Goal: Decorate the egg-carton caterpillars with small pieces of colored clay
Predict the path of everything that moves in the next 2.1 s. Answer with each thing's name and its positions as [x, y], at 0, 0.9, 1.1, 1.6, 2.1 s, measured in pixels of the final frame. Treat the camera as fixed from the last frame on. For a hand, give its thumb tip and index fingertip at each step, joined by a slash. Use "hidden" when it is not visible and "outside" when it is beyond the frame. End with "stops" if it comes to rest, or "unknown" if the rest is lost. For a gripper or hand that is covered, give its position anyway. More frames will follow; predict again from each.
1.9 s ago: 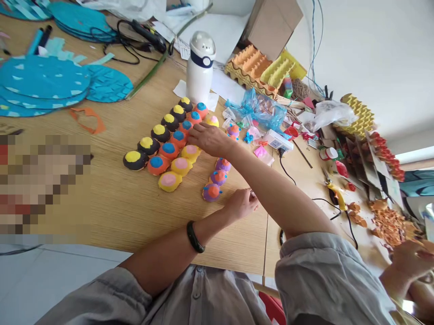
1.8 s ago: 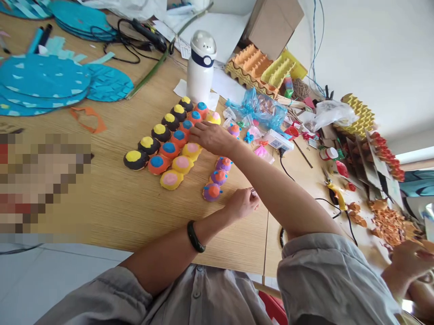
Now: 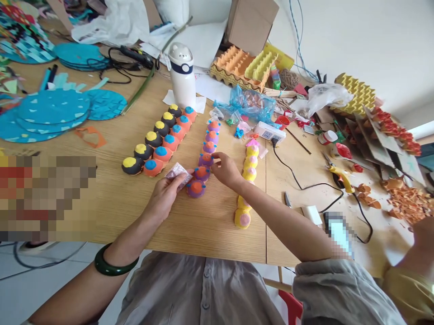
purple egg-carton caterpillar with orange and blue spots: [207, 156] [192, 151] stops
small bag of pale pink clay: [179, 173] [163, 172] [203, 178] [218, 175] [221, 176]
left hand: [191, 172]/[193, 174] [182, 171]/[189, 171] [216, 180]/[219, 181] [229, 175]/[231, 175] [228, 175]/[231, 178]
right hand: [214, 165]/[209, 158] [250, 157]/[247, 152] [253, 166]/[253, 162] [240, 143]/[236, 141] unknown

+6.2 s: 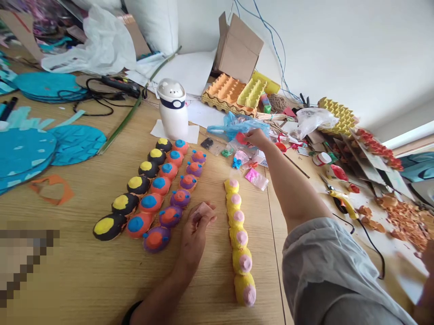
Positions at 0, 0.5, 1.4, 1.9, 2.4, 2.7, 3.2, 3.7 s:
small bag of coral-red clay: [241, 138] [249, 145] [249, 174] [259, 199] [265, 207] stops
left hand: [213, 210]/[212, 208] [212, 212]/[213, 209] [213, 213]/[209, 211] [215, 218]/[211, 217] [215, 219]/[210, 218] [216, 220]/[211, 217] [218, 221]/[212, 212] [219, 222]/[214, 214]
right hand: [243, 142]/[243, 141] [251, 144]/[253, 142] [253, 175]/[253, 174] [263, 203]/[264, 200] [267, 213]/[267, 211] [268, 214]/[266, 212] [274, 211]/[270, 215] [272, 211]/[268, 214]

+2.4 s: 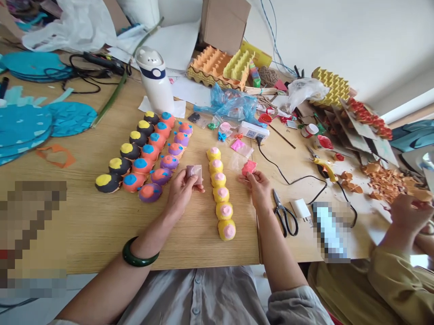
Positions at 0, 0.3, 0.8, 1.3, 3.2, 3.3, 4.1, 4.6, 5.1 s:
small bag of black clay: [195, 118] [195, 118] [195, 118] [195, 118] hidden hidden [204, 111] [213, 124] hidden
left hand: [200, 175]/[197, 176] [201, 176]/[198, 176] [203, 177]/[199, 173] [204, 177]/[200, 174] [204, 122]/[204, 118] [202, 121]/[203, 117] [201, 115]/[197, 114] [217, 132]/[214, 121] [231, 141]/[224, 124]

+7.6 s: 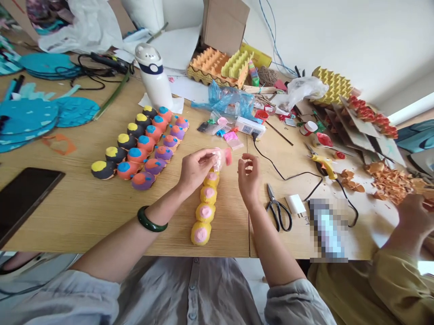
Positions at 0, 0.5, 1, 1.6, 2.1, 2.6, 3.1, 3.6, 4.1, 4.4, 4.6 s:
small bag of coral-red clay: [223, 158] [225, 164] [222, 163] [223, 161] [221, 162] [218, 160] [223, 163] [221, 162] [234, 159] [226, 165] [221, 160]
left hand: [222, 155]/[219, 153] [229, 169]/[225, 163] [226, 167]/[222, 168] [225, 169]/[222, 173] [221, 169]/[220, 176] [219, 167]/[217, 174] [222, 168]/[220, 175] [216, 169]/[216, 176] [216, 160]/[218, 159] [220, 161]/[220, 168] [217, 155]/[215, 167]
right hand: [237, 159]/[240, 158] [226, 169]/[224, 164] [227, 170]/[220, 166] [226, 170]/[220, 170] [227, 170]/[223, 175] [221, 171]/[220, 175] [222, 173]/[222, 178] [221, 172]/[221, 168] [236, 164]/[237, 166] [227, 168]/[232, 173] [230, 167]/[238, 166]

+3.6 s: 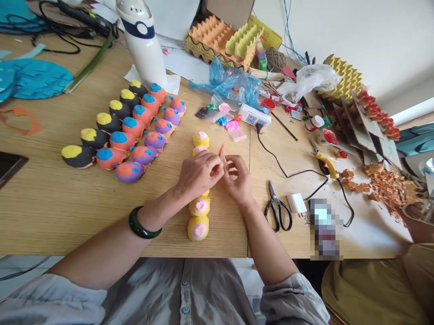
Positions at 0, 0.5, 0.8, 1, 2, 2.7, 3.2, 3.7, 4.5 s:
small bag of coral-red clay: [222, 155] [237, 152] [228, 159] [224, 153] [221, 164] [217, 159] [217, 153] [217, 155] [213, 151]
left hand: [217, 163]/[216, 170] [218, 152]/[220, 152] [222, 155]/[222, 162] [220, 147]/[216, 161] [219, 157]/[211, 170] [213, 150]/[206, 165] [212, 144]/[202, 162] [211, 145]/[207, 160] [209, 140]/[198, 159]
right hand: [222, 167]/[222, 162] [239, 159]/[240, 160] [230, 163]/[235, 168] [233, 162]/[242, 161] [219, 169]/[222, 168] [225, 167]/[228, 170] [236, 158]/[236, 154] [228, 162]/[229, 163] [250, 152]/[242, 154]

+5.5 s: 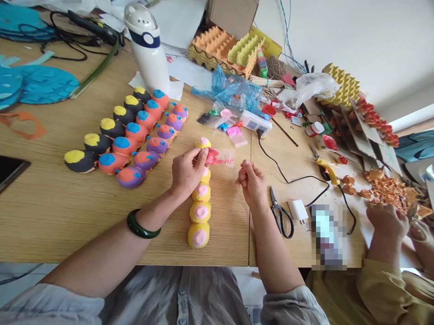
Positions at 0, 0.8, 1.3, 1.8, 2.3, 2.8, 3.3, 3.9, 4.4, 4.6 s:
small bag of coral-red clay: [214, 157] [216, 157] [218, 159] [216, 155] [218, 155] [225, 157] [221, 152] [213, 151] stops
small piece of coral-red clay: [243, 165] [241, 164] [232, 168] hidden hidden hidden hidden [233, 169] stops
left hand: [207, 149]/[202, 165] [213, 148]/[202, 166] [216, 152]/[202, 168] [218, 157]/[210, 162] [223, 160]/[218, 158] [225, 170]/[224, 153] [226, 163]/[221, 150] [221, 153]/[216, 158] [221, 159]/[216, 161] [219, 157]/[215, 160]
right hand: [243, 158]/[243, 167] [238, 163]/[237, 160] [228, 169]/[225, 166] [228, 170]/[227, 170] [227, 171]/[227, 171] [228, 167]/[229, 170] [230, 166]/[231, 167] [240, 165]/[232, 168] [224, 169]/[230, 165] [224, 171]/[228, 165]

